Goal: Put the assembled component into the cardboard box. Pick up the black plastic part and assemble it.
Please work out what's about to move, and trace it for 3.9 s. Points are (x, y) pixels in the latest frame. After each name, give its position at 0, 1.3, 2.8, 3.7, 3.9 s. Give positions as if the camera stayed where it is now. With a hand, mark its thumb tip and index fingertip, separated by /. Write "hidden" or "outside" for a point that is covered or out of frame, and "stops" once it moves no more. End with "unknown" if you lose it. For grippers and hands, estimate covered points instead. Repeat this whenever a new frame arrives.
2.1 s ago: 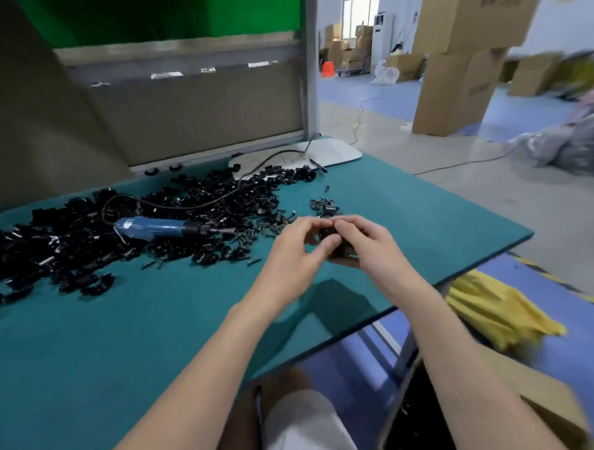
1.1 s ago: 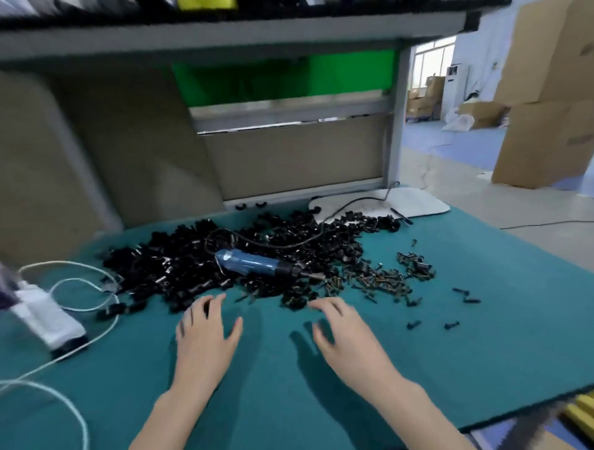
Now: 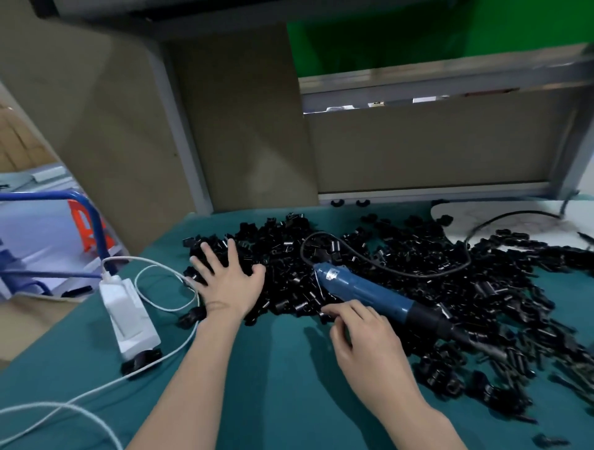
black plastic clamp assembly: hidden (253, 278) outside (463, 396) (470, 405)
left hand: (256, 266)/(229, 242) (271, 265)/(269, 273) (451, 304)/(447, 305) (458, 409)/(459, 381) (467, 425)/(464, 385)
right hand: (333, 320)/(320, 305) (375, 347)/(360, 333) outside (454, 408)/(447, 365) (476, 420)/(449, 365)

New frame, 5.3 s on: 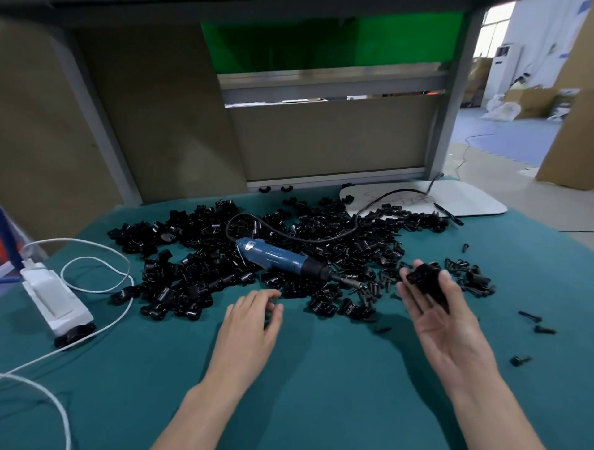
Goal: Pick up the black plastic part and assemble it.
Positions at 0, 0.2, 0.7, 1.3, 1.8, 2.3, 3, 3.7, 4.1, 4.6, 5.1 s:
black plastic clamp assembly: (428, 282) (491, 289) (520, 294) (519, 293) (513, 292) (441, 289) (374, 320) stops
left hand: (282, 303)/(280, 291) (339, 312)/(337, 294) (415, 293)/(403, 271) (440, 298)/(424, 287) (423, 299)/(425, 280) (391, 283)/(381, 294) (356, 306)/(363, 309) (354, 312)/(360, 293) (353, 309)/(357, 307) stops
right hand: (439, 274)/(425, 268) (507, 279)/(487, 271) (538, 285)/(513, 270) (534, 284)/(510, 268) (529, 282)/(506, 268) (449, 282)/(427, 273) (372, 318)/(361, 298) (367, 317)/(358, 298) (366, 319)/(358, 300) stops

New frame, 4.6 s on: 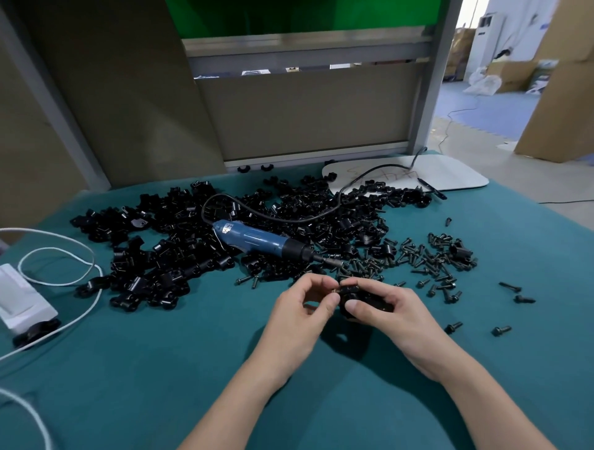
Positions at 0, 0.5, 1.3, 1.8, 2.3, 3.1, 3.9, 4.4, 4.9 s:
black plastic clamp assembly: (354, 301) (355, 299) (428, 260) (437, 270) (404, 273) (396, 276) (383, 281) (379, 284) (379, 287)
left hand: (336, 294)/(338, 287) (337, 293)/(338, 289) (347, 297)/(350, 285) (313, 289)/(333, 270) (315, 287)/(341, 271) (358, 288)/(358, 287) (364, 286)/(367, 285) (364, 283)/(361, 280) (364, 287)/(365, 293)
right hand: (346, 301)/(338, 282) (345, 302)/(338, 283) (437, 251)/(417, 243) (451, 253)/(423, 250) (412, 261)/(393, 254) (402, 264)/(384, 257) (384, 271)/(370, 260) (380, 274)/(367, 264) (376, 277)/(364, 267)

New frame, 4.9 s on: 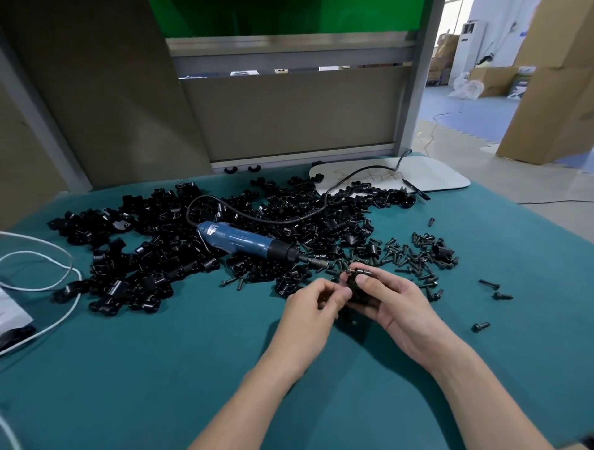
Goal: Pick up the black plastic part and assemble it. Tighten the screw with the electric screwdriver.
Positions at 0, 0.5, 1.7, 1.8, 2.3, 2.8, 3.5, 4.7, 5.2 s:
blue electric screwdriver: (256, 244) (256, 244) (256, 244) (256, 244) (256, 244) (256, 244) (260, 247) (272, 233) (273, 235)
black plastic clamp assembly: (362, 287) (362, 287) (361, 287) (361, 288) (361, 288) (362, 287) (360, 266) stops
left hand: (348, 287)/(349, 293) (348, 296)/(350, 292) (347, 295)/(346, 291) (346, 288)/(345, 294) (346, 294)/(347, 296) (338, 298)/(349, 286) (259, 228)/(246, 249) (266, 207)/(262, 214) (265, 210)/(264, 218)
right hand: (359, 277)/(347, 267) (359, 278)/(347, 267) (358, 278)/(345, 268) (358, 279)/(346, 268) (357, 279)/(345, 268) (359, 277)/(347, 267) (358, 257)/(351, 247) stops

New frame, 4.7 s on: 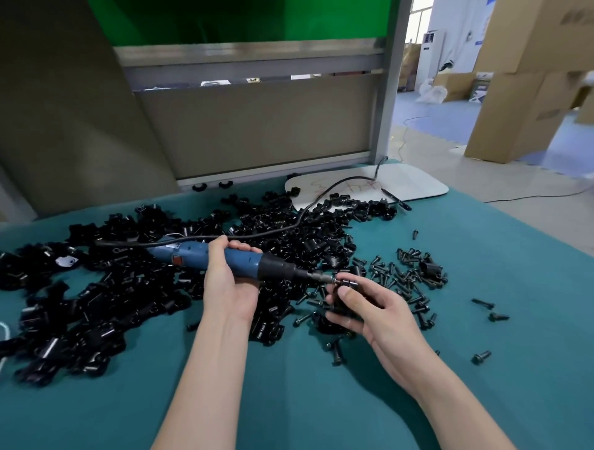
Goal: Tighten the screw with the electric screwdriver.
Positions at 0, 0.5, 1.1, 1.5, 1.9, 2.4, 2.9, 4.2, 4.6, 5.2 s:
blue electric screwdriver: (243, 264) (244, 266) (246, 266) (247, 266) (248, 266) (240, 272) (243, 262) (256, 262) (259, 263) (262, 272)
black plastic clamp assembly: (349, 295) (346, 298) (346, 297) (346, 297) (352, 294) (344, 303) (357, 289) (358, 293) stops
left hand: (234, 233)/(231, 243) (234, 237)/(232, 247) (236, 237)/(234, 247) (239, 236)/(236, 247) (243, 239)/(238, 247) (237, 241)/(236, 250) (238, 233)/(236, 242) (253, 234)/(251, 242) (256, 236)/(254, 244) (258, 250)/(254, 256)
right hand: (342, 289)/(335, 275) (339, 290)/(332, 276) (339, 291)/(332, 276) (338, 292)/(332, 277) (337, 293)/(334, 273) (320, 308)/(321, 283) (363, 278)/(353, 266) (357, 282)/(349, 272) (357, 280)/(349, 271) (353, 285)/(348, 267)

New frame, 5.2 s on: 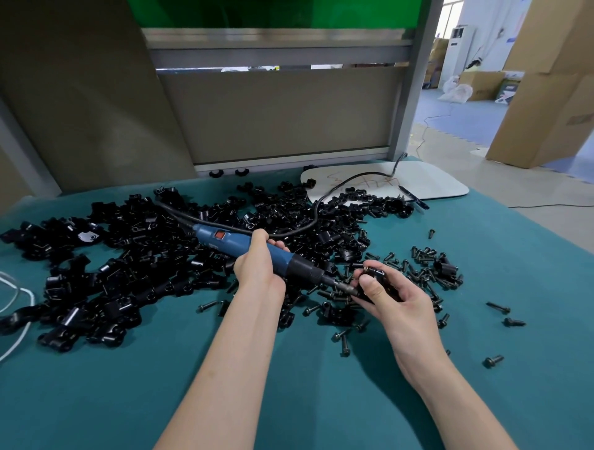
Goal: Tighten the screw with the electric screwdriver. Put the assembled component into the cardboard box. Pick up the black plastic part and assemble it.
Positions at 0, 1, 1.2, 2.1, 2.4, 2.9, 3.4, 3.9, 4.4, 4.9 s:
blue electric screwdriver: (276, 260) (255, 259) stops
black plastic clamp assembly: (376, 285) (370, 301) (375, 313) outside hidden hidden hidden hidden hidden hidden
black plastic clamp body: hidden hidden hidden hidden hidden hidden (279, 310) (281, 308) (271, 288) (322, 249)
flat black plastic clamp piece: hidden hidden hidden hidden hidden hidden hidden (159, 285) (246, 274) (326, 244)
left hand: (273, 238)/(268, 243) (377, 295)/(376, 283) (385, 313)/(383, 298) outside (533, 357)/(540, 337) (211, 305)/(195, 286) (180, 284)/(174, 272) (163, 280)/(154, 276) (261, 293)/(245, 266) (250, 287)/(247, 262)
right hand: (367, 278)/(363, 261) (375, 277)/(367, 265) (380, 297)/(372, 283) outside outside (263, 307)/(263, 277) (257, 308)/(262, 302) (265, 297)/(258, 298) (270, 272)/(255, 261) (332, 245)/(314, 234)

